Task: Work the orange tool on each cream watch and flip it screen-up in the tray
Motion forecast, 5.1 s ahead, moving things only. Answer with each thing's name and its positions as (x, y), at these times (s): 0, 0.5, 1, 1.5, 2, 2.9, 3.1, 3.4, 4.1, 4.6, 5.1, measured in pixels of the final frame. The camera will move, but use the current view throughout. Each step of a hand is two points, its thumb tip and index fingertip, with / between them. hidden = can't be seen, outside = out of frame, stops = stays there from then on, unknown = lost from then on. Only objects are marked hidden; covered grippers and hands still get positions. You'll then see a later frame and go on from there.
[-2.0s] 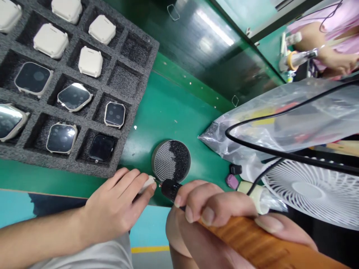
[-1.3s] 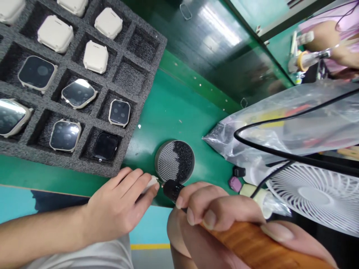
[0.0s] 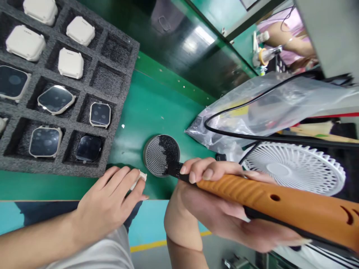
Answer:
orange electric screwdriver: (269, 202) (260, 194) (260, 218) (221, 217) (211, 212) outside (251, 237) (243, 218) (231, 193) (220, 193) (230, 197)
cream smartwatch: (139, 179) (140, 180) (140, 182) (139, 181) (140, 180) (143, 199) (147, 208) (146, 226) outside (105, 89) (105, 100)
left hand: (141, 193)/(144, 179) (136, 195)/(143, 183) (143, 196)/(147, 182) (140, 194)/(146, 182) (138, 193)/(146, 182) (139, 192)/(149, 188) (136, 185)/(150, 185) unknown
right hand: (305, 237)/(255, 175) (295, 226)/(247, 170) outside/(265, 196) (239, 235)/(222, 204) (228, 226)/(178, 206) outside/(260, 235) (245, 254)/(215, 205) unknown

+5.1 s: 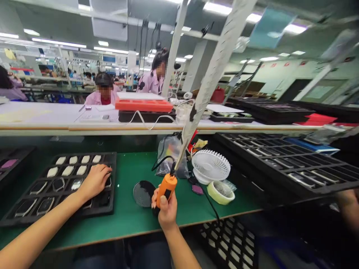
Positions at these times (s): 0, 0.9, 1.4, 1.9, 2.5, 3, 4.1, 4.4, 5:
orange electric screwdriver: (166, 191) (173, 190) (179, 181) (163, 175) (158, 175) (151, 181) (155, 195) (156, 198) (142, 183)
cream smartwatch: (96, 169) (97, 169) (97, 166) (129, 224) (132, 229) (134, 226) (135, 221) (134, 219) (133, 223)
left hand: (115, 179)/(115, 171) (100, 171)/(96, 165) (101, 165)/(95, 161) (122, 232)/(136, 219) (132, 237)/(136, 221) (134, 234)/(137, 222) (135, 229)/(136, 218) stops
right hand: (158, 196)/(157, 184) (169, 198)/(163, 190) (169, 191)/(171, 180) (158, 180)/(157, 175) (155, 181)/(153, 176) (155, 181)/(149, 178) unknown

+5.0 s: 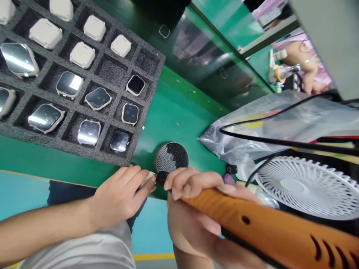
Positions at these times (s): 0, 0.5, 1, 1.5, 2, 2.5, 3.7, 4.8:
orange electric screwdriver: (255, 224) (301, 221) (286, 215) (257, 224) (250, 220) (243, 217) (269, 229) (279, 208)
right hand: (295, 261)/(232, 196) (297, 239)/(257, 183) (307, 250)/(254, 186) outside/(243, 200) (279, 251)/(235, 197) (281, 247)/(229, 196) outside/(240, 194) (287, 239)/(254, 181)

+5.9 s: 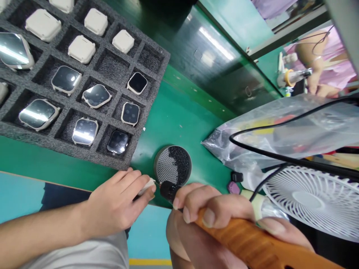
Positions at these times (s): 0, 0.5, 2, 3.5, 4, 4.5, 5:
orange electric screwdriver: (252, 243) (234, 242) (298, 249) (263, 241) (243, 236) (301, 263) outside
cream smartwatch: (148, 185) (148, 185) (146, 190) (148, 183) (148, 183) (145, 182) (118, 71)
left hand: (141, 194)/(153, 188) (143, 194)/(153, 187) (134, 201)/(150, 195) (148, 198)/(153, 185) (150, 197)/(152, 185) (144, 192)/(151, 184) (121, 82)/(132, 82)
right hand: outside/(267, 229) outside/(203, 231) outside/(288, 217) (288, 258)/(263, 219) (257, 251)/(235, 225) unknown

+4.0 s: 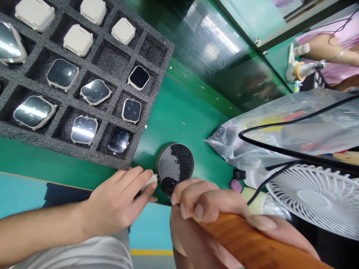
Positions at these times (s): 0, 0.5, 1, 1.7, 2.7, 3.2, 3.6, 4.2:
orange electric screwdriver: (252, 243) outside outside hidden hidden outside outside hidden
cream smartwatch: (150, 182) (147, 181) (117, 65) (106, 59) stops
cream smartwatch: (78, 40) (78, 40) (78, 40) (75, 31) (141, 181) stops
left hand: (151, 196)/(154, 184) (146, 191)/(153, 183) (120, 77)/(133, 77) (87, 35)/(76, 8) (137, 192)/(150, 184) stops

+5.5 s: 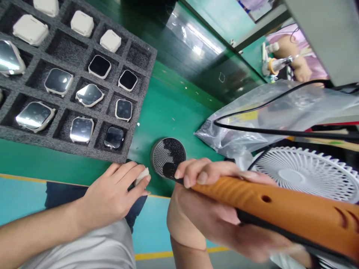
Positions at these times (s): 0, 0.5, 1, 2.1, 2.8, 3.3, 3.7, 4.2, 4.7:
orange electric screwdriver: (266, 205) (244, 214) (235, 208) (239, 211) (261, 188) (256, 215) (240, 205) (235, 201) (239, 217)
left hand: (143, 189)/(148, 178) (139, 187)/(148, 179) (140, 187)/(148, 177) (141, 186)/(148, 177) (138, 189)/(147, 179) (137, 184)/(148, 180) (139, 183)/(148, 179) (139, 184)/(149, 179) (145, 185)/(149, 173)
right hand: (305, 244)/(251, 180) (280, 239)/(237, 189) (251, 209)/(232, 187) (277, 238)/(217, 184) (282, 217)/(238, 166) (325, 259)/(252, 192) (280, 248)/(234, 188) (268, 240)/(228, 184) (258, 234)/(250, 198)

